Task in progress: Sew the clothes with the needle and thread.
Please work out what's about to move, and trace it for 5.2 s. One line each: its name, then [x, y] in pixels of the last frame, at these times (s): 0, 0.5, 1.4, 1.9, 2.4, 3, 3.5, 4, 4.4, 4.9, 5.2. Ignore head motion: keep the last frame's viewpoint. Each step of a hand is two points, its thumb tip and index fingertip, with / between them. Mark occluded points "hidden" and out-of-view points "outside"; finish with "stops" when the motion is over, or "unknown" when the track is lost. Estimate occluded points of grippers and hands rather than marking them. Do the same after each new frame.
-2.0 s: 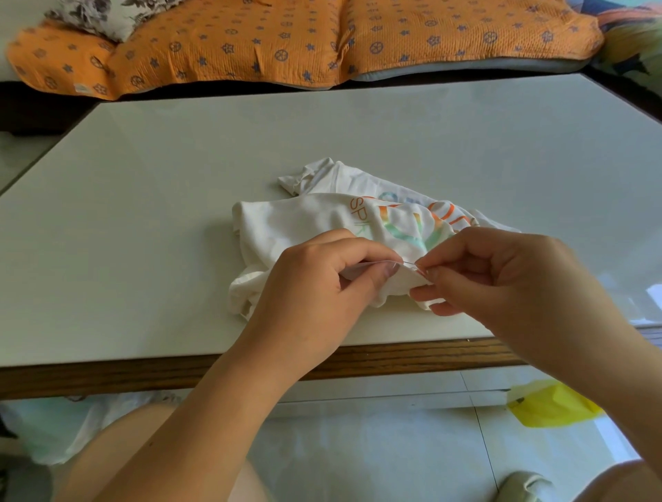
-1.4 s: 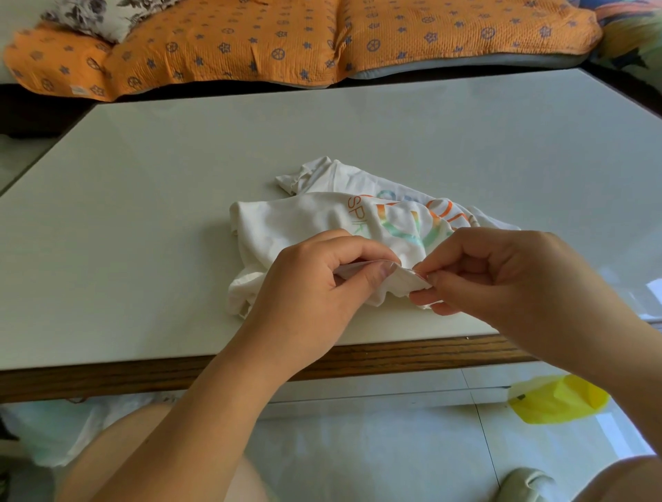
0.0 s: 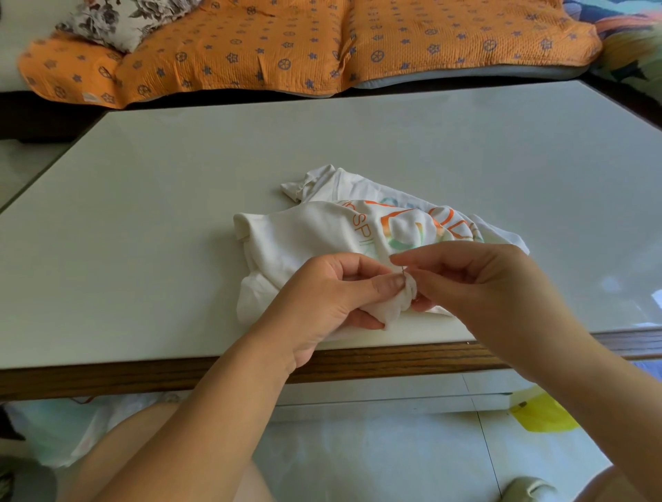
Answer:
sewing needle with white thread: [403, 271] [451, 206] [542, 160] [408, 268] [419, 249] [414, 257] [397, 278] [392, 277] [398, 279] [392, 277] [410, 265]
left hand: [402, 282]/[398, 282] [404, 282]/[407, 281] [390, 308]/[387, 305] [397, 281]/[404, 271] [377, 272]/[389, 278] [379, 279]/[391, 280] [376, 276]/[389, 278] [378, 277]/[391, 278] [393, 285]/[398, 282] [393, 293]/[410, 290] [393, 292]/[404, 289]
right hand: [409, 273]/[393, 265] [438, 220]/[429, 233] [549, 169]/[536, 168] [413, 273]/[408, 288] [419, 264]/[413, 272] [427, 259]/[420, 267] [413, 290]/[395, 295] [409, 292]/[393, 296] [405, 283]/[404, 297] [399, 283]/[390, 283] [418, 257]/[417, 266]

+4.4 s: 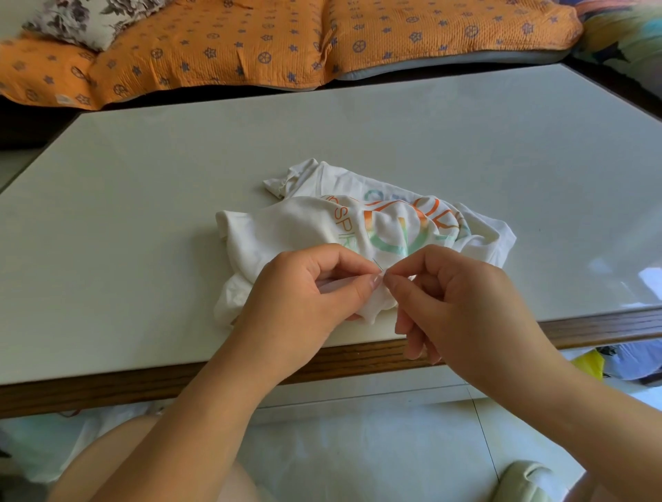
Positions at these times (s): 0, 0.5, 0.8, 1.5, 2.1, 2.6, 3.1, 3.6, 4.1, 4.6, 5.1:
sewing needle with white thread: [382, 273] [377, 271] [394, 258] [528, 120] [429, 209] [388, 258] [378, 286] [376, 292] [377, 286] [374, 280] [374, 259]
left hand: [377, 280]/[381, 276] [378, 288]/[395, 283] [378, 286]/[389, 283] [376, 299]/[387, 295] [374, 290]/[384, 284] [360, 281]/[369, 274] [365, 277]/[375, 274] [369, 284]/[377, 281] [369, 285]/[374, 283] [369, 282]/[377, 282] [365, 280]/[370, 283]
right hand: [390, 277]/[389, 291] [384, 277]/[375, 277] [402, 249]/[401, 258] [520, 132]/[524, 133] [437, 211]/[437, 221] [397, 275]/[384, 274] [393, 288]/[374, 292] [390, 293]/[375, 298] [382, 293]/[375, 296] [377, 285]/[364, 273] [377, 261]/[373, 258]

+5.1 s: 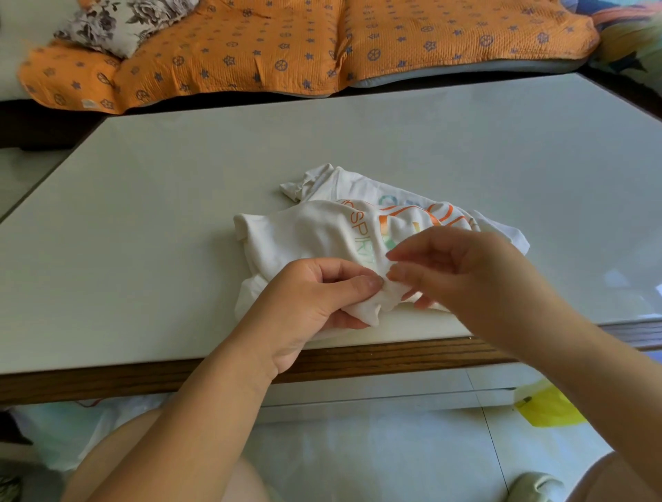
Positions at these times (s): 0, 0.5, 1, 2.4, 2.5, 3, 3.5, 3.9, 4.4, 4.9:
sewing needle with white thread: [390, 261] [433, 202] [528, 137] [405, 266] [405, 267] [407, 258] [375, 274] [375, 274] [374, 277] [379, 272]
left hand: [381, 281]/[385, 284] [382, 286]/[389, 285] [383, 299]/[390, 301] [362, 272]/[369, 273] [363, 273]/[370, 273] [365, 272]/[373, 268] [366, 274]/[371, 271] [362, 275]/[368, 272] [364, 276]/[370, 274] [373, 278]/[381, 275]
right hand: [393, 263]/[389, 260] [439, 201]/[435, 212] [523, 142]/[507, 142] [407, 267]/[406, 276] [407, 269]/[407, 277] [427, 266]/[405, 263] [382, 282]/[379, 291] [385, 283]/[376, 286] [385, 283]/[377, 288] [383, 274]/[386, 285]

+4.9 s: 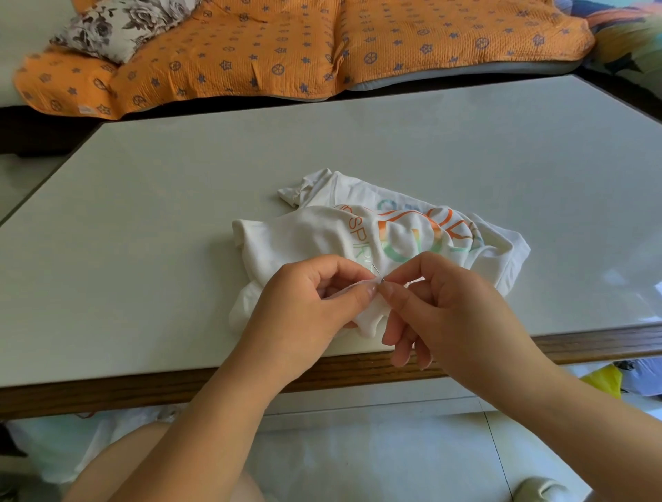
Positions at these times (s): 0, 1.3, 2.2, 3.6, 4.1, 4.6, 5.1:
sewing needle with white thread: [380, 281] [475, 165] [518, 167] [386, 297] [384, 300] [381, 295] [374, 280]
left hand: [373, 286]/[382, 283] [388, 305]/[394, 302] [376, 311]/[382, 310] [366, 285]/[377, 284] [371, 288]/[381, 289] [373, 295]/[383, 295] [372, 286]/[372, 286]
right hand: [384, 282]/[387, 294] [465, 182]/[464, 180] [521, 177]/[506, 175] [407, 304]/[390, 309] [404, 307]/[390, 313] [393, 303]/[382, 306] [381, 292]/[369, 281]

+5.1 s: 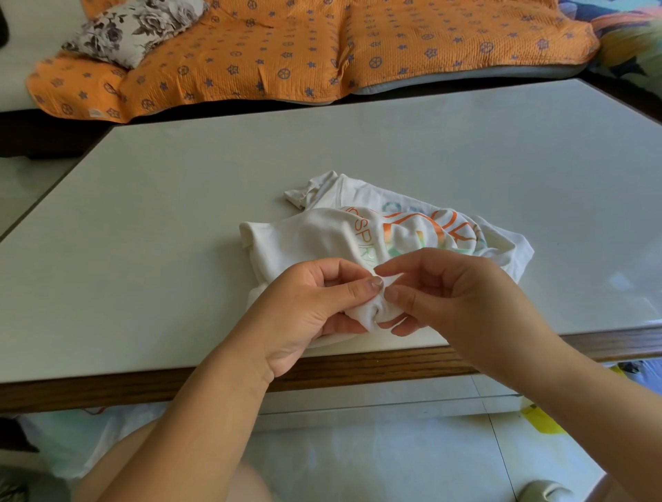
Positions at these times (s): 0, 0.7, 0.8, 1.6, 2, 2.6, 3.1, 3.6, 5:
sewing needle with white thread: [381, 279] [386, 267] [389, 265] [544, 145] [552, 150] [409, 272] [389, 282] [393, 299] [405, 267]
left hand: [379, 286]/[378, 286] [380, 286]/[390, 278] [381, 286]/[388, 280] [393, 322]/[387, 313] [370, 319]/[374, 322] [378, 301]/[385, 291] [374, 288]/[383, 284] [372, 288]/[382, 285] [396, 298]/[400, 294]
right hand: [388, 292]/[376, 281] [391, 268]/[384, 268] [394, 261]/[388, 264] [521, 156]/[523, 156] [546, 159]/[540, 160] [411, 272]/[410, 285] [409, 296]/[387, 290] [410, 306]/[387, 314] [409, 263]/[407, 272]

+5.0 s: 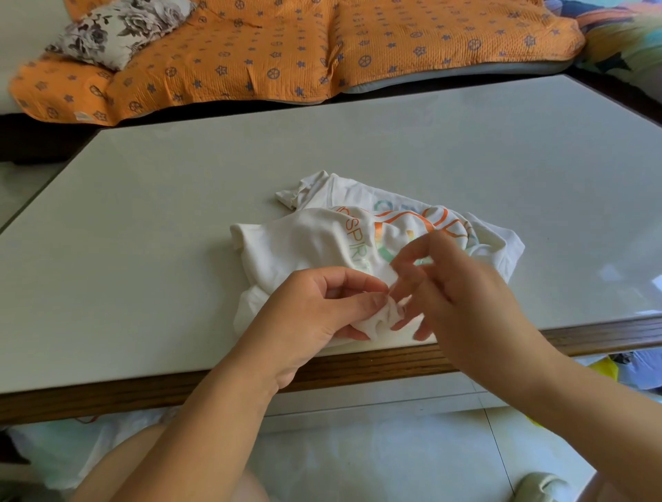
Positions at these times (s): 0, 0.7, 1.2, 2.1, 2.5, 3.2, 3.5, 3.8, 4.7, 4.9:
sewing needle with white thread: [395, 266] [498, 150] [459, 187] [404, 260] [382, 289] [380, 288] [379, 286] [384, 280] [436, 211] [465, 187]
left hand: [387, 297]/[391, 293] [385, 324]/[390, 324] [382, 314]/[388, 311] [368, 285]/[379, 286] [367, 284]/[379, 284] [365, 284]/[380, 286] [370, 287]/[382, 290] [377, 290]/[387, 286] [385, 292]/[393, 295] [382, 293]/[392, 300]
right hand: [399, 262]/[398, 270] [492, 161]/[490, 163] [461, 192]/[458, 199] [418, 259]/[414, 269] [397, 291]/[390, 306] [396, 295]/[384, 303] [391, 293]/[384, 302] [391, 284]/[391, 295] [437, 213]/[429, 223] [455, 196]/[456, 193]

